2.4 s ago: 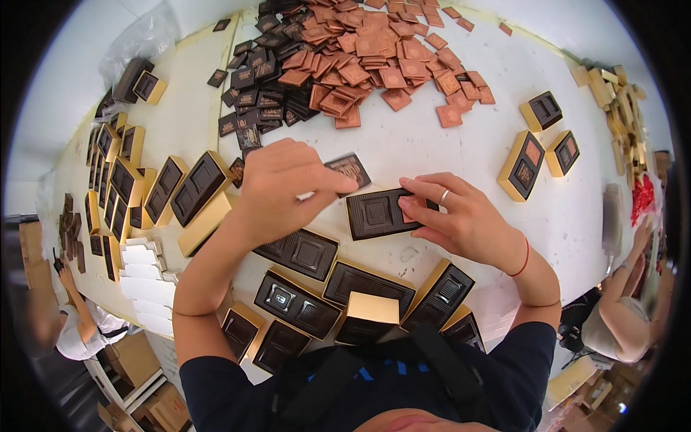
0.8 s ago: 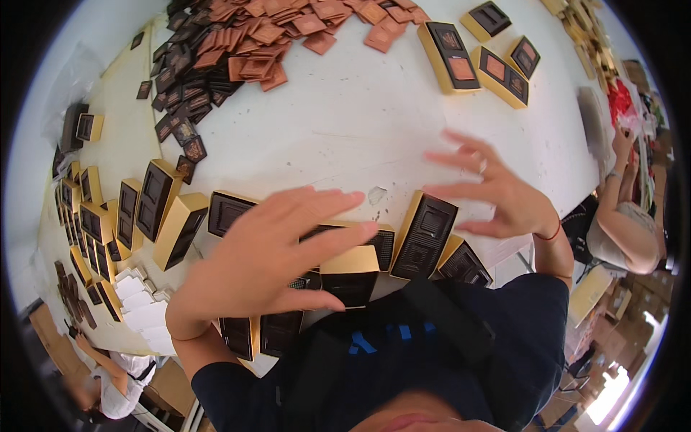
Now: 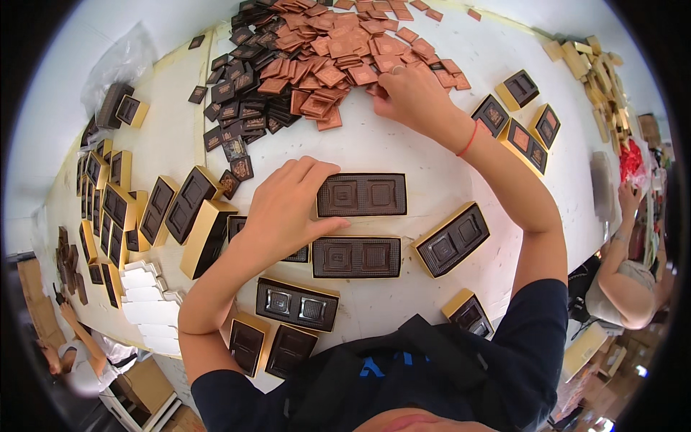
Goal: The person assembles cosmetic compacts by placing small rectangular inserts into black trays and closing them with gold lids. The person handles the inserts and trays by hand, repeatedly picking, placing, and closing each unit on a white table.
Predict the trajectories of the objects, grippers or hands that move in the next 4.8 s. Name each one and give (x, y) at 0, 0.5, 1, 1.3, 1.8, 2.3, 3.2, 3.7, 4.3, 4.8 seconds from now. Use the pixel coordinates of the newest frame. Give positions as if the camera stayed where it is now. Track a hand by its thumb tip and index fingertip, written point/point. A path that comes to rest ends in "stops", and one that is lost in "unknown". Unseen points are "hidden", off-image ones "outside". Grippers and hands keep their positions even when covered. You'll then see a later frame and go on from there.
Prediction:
black tray in gold box: (362, 194) (361, 193) (366, 193) (369, 195) (366, 198) (365, 198) (375, 196) (462, 136) stops
black tray in gold box: (356, 257) (356, 257) (356, 257) (356, 257) (356, 257) (356, 257) (356, 257) (366, 244) (366, 203) (368, 200)
copper square insert: (380, 91) (341, 200) (339, 203) (347, 203) (347, 204) (346, 204) (359, 201) (469, 131) stops
black square insert: hidden hidden hidden (290, 110) (370, 182) (386, 202) (387, 190) (451, 153) stops
copper square insert: hidden hidden hidden hidden hidden (420, 98) (420, 98) (428, 96) (395, 140) (358, 235)
left hand: (340, 224)/(332, 170) (345, 225)/(332, 174) (342, 198)/(330, 176) (343, 205)/(328, 181) (342, 205)/(325, 183) (339, 207)/(322, 184) (341, 215)/(315, 185) (342, 267)/(349, 222) (343, 233)/(331, 192) (350, 231)/(334, 190)
right hand: (374, 96)/(380, 82) (359, 190)/(344, 186) (365, 189)/(345, 186) (294, 108)/(283, 106) (396, 175)/(366, 174) (419, 201)/(394, 192) (412, 210)/(379, 197) (443, 95)/(438, 86) (391, 148)/(404, 136) (392, 237)/(374, 225)

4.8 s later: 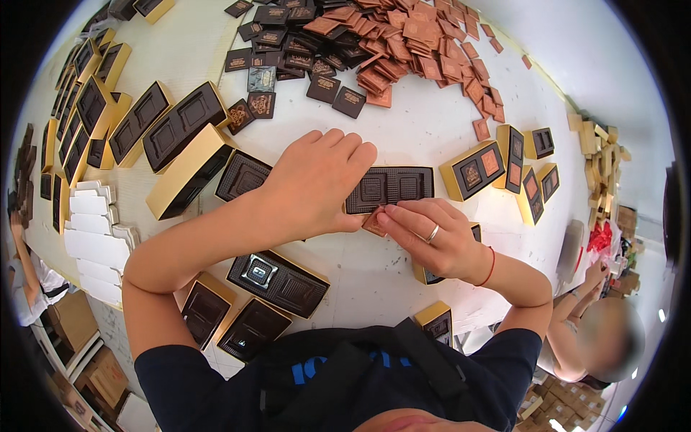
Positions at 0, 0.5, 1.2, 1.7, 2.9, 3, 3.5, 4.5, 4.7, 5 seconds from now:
black tray in gold box: (389, 189) (386, 190) (387, 193) (388, 191) (418, 182) (425, 178) (534, 161) stops
black tray in gold box: (443, 262) (443, 262) (443, 262) (443, 262) (443, 262) (443, 262) (403, 253) (400, 207) (394, 208) (389, 207)
copper square insert: (377, 222) (371, 190) (370, 194) (370, 193) (405, 180) (414, 176) (533, 161) stops
black square insert: (349, 102) (349, 102) (365, 90) (412, 180) (439, 184) (447, 182) (544, 164) stops
copper square insert: hidden hidden hidden (479, 127) (479, 127) (479, 127) (479, 127) (391, 196) (381, 207) (384, 202)
left hand: (353, 213)/(357, 165) (347, 212)/(357, 164) (350, 219)/(350, 165) (350, 220)/(352, 166) (372, 278)/(419, 236) (375, 291)/(423, 255) (368, 271)/(388, 242) (371, 231)/(366, 183) (361, 234)/(362, 181) (360, 237)/(375, 206)
right hand: (396, 233)/(389, 216) (386, 224)/(373, 196) (370, 103)/(381, 100) (406, 219)/(435, 185) (431, 228)/(429, 185) (438, 222)/(438, 183) (505, 198)/(512, 173) (400, 205)/(404, 192) (389, 216)/(395, 201) (393, 212)/(397, 196)

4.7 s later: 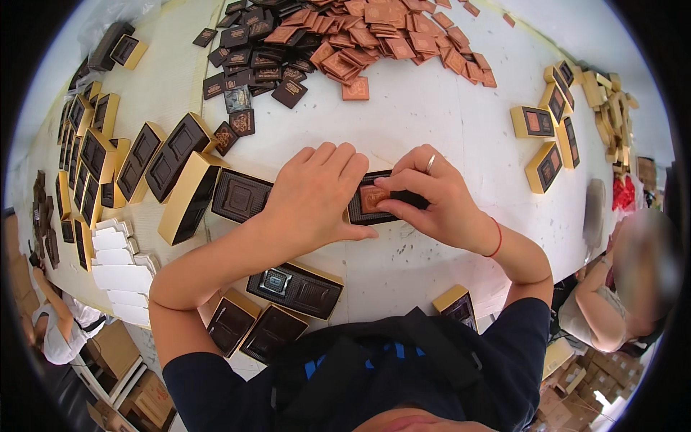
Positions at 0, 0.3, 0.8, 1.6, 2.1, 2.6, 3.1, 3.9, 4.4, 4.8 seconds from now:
black tray in gold box: (389, 197) (382, 197) (391, 193) (390, 193) (400, 188) (513, 145) stops
black tray in gold box: (252, 201) (252, 201) (252, 201) (252, 201) (290, 195) (331, 190) (347, 183) (354, 174) stops
copper square insert: (375, 199) (377, 193) (373, 195) (373, 195) (385, 192) (514, 130) stops
black square insert: (288, 93) (288, 93) (292, 77) (415, 182) (422, 186) (522, 161) stops
copper square insert: (355, 89) (355, 89) (355, 89) (355, 89) (355, 89) (355, 89) (371, 105) (352, 167) (341, 163) (338, 165)
left hand: (364, 227)/(352, 176) (361, 231)/(369, 198) (348, 237)/(366, 204) (349, 230)/(370, 205) (286, 246)/(322, 188) (309, 227)/(330, 152) (309, 215)/(336, 147) (331, 206)/(323, 148) stops
right hand: (386, 206)/(388, 190) (390, 201)/(389, 185) (297, 93)/(306, 81) (423, 179)/(421, 167) (435, 205)/(430, 183) (421, 153)/(423, 128) (364, 116)/(373, 95) (357, 160)/(344, 153) (358, 162)/(355, 149) (355, 163)/(335, 143)

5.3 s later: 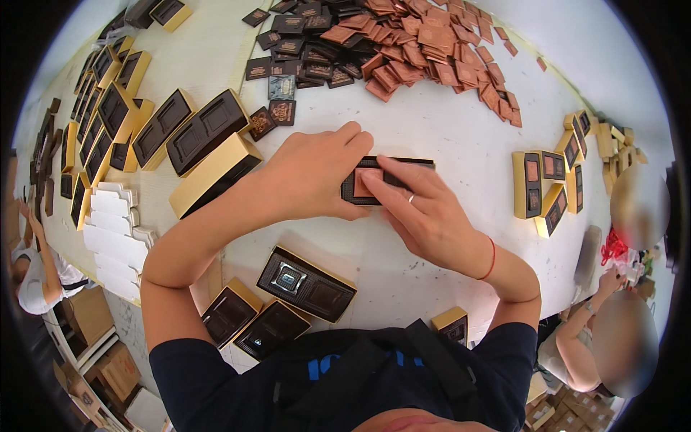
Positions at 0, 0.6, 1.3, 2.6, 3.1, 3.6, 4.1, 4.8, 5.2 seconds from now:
black tray in gold box: (528, 184) (528, 182) (538, 172) stops
black tray in gold box: (388, 181) (383, 182) (369, 199) (380, 196) (379, 195) (380, 196) (380, 195) (413, 184) (511, 154)
black tray in gold box: (307, 284) (307, 284) (307, 284) (307, 284) (307, 284) (307, 284) (307, 284) (307, 284) (344, 270)
black square insert: (533, 200) (535, 199) (544, 186) (544, 186) (544, 186) (544, 186) (544, 186) hidden hidden
copper square insert: (367, 183) (361, 182) (350, 197) (358, 196) (357, 195) (359, 197) (356, 196) (396, 183) (508, 156)
black square insert: hidden hidden hidden (403, 197) (405, 195) (441, 192) (397, 211) (428, 191) (474, 172)
left hand: (356, 211)/(355, 155) (342, 212)/(344, 156) (333, 233)/(344, 163) (341, 225)/(352, 172) (342, 224)/(356, 171) (342, 224)/(354, 172) (341, 223)/(354, 172) (333, 272)/(360, 208) (323, 294)/(364, 248)
right hand: (389, 216)/(371, 179) (519, 216)/(531, 206) (440, 137)/(441, 118) (419, 217)/(414, 211) (409, 214)/(404, 198) (426, 188)/(436, 171) (410, 230)/(404, 216) (439, 216)/(430, 184) (460, 363)/(454, 315)

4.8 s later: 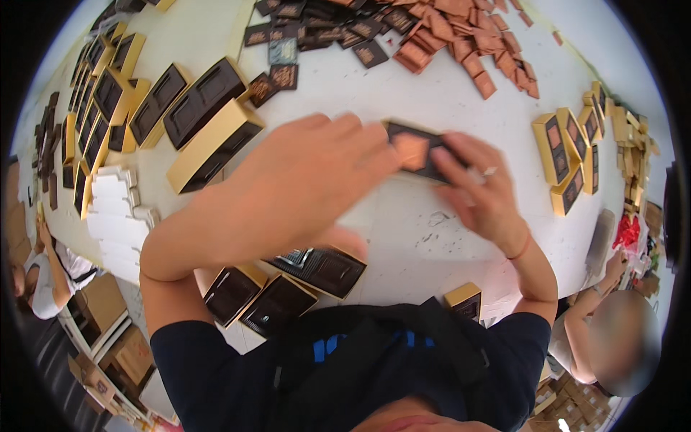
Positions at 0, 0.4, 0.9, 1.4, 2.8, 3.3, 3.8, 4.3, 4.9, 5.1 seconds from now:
black tray in gold box: (426, 152) (528, 126) stops
black tray in gold box: (318, 267) (359, 243) (368, 252) (369, 213) (360, 163) (369, 169) (375, 168) (362, 170) (364, 173) (361, 224)
black tray in gold box: (463, 301) (463, 301) (462, 197) (447, 168) stops
copper square insert: (409, 150) (526, 128) stops
black square insert: (443, 160) (491, 142) (543, 124) stops
copper square insert: hidden hidden hidden (424, 64) (338, 169) (348, 172) (357, 172) (343, 166) (341, 175) (343, 225)
black square insert: (370, 53) (370, 53) (370, 53) (370, 53) (370, 53) (370, 53) (375, 55) (381, 84) (381, 175) (382, 226)
copper square insert: hidden hidden hidden (424, 60) (416, 106) stops
left hand: (343, 246)/(371, 176) (332, 269)/(376, 220) (341, 271)/(395, 226) (318, 232)/(336, 185) (323, 193)/(325, 136) (336, 197)/(336, 146) (336, 196)/(354, 182) (323, 194)/(338, 180) (320, 205)/(322, 192) (328, 233)/(335, 222)
right hand: (454, 187)/(446, 152) (472, 343)/(468, 293) (436, 202)/(448, 147) (431, 73)/(428, 55) (364, 188)/(349, 169) (391, 95)/(396, 61) (370, 67)/(384, 38) (399, 90)/(379, 72) (400, 203)/(388, 176) (391, 253)/(390, 232)

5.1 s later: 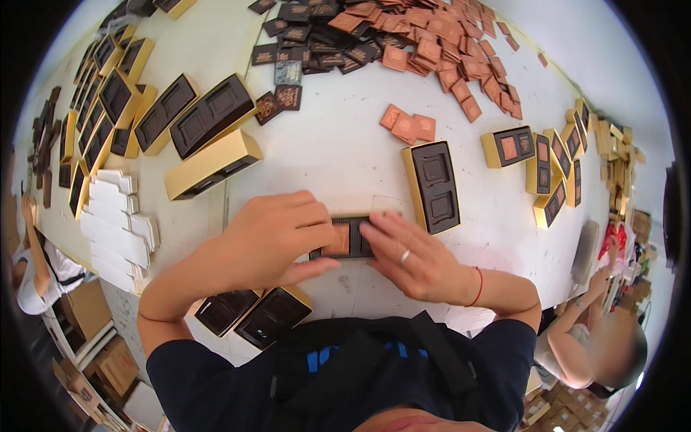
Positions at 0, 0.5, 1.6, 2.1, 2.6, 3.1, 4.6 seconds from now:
black tray in gold box: (352, 238) (535, 221) stops
black tray in gold box: (432, 187) (431, 187) (369, 193) (369, 191) (375, 190) (375, 191) (511, 198)
black tray in gold box: (273, 315) (273, 315) (273, 315) (273, 315) (273, 315) (273, 315) (380, 198)
copper square insert: (336, 239) (535, 215) stops
black square insert: (373, 238) hidden (538, 233) stops
copper square insert: (406, 129) (406, 129) (365, 182) (357, 187) (361, 191) (359, 191) hidden
copper square insert: (392, 118) (392, 118) (392, 118) (392, 118) (392, 118) (392, 118) (424, 179)
black square insert: hidden hidden hidden hidden (359, 51) (392, 183) (519, 198)
left hand: (321, 246)/(328, 235) (377, 208)/(416, 188) (338, 214)/(350, 171) (339, 213)/(352, 190) (337, 215)/(348, 201) (334, 217)/(346, 200) (341, 231)/(380, 169)
right hand: (380, 266)/(379, 246) (500, 247)/(509, 225) (388, 183)/(376, 161) (376, 198)/(367, 187) (377, 66)/(374, 51) (414, 193)/(402, 175) (429, 180)/(425, 156)

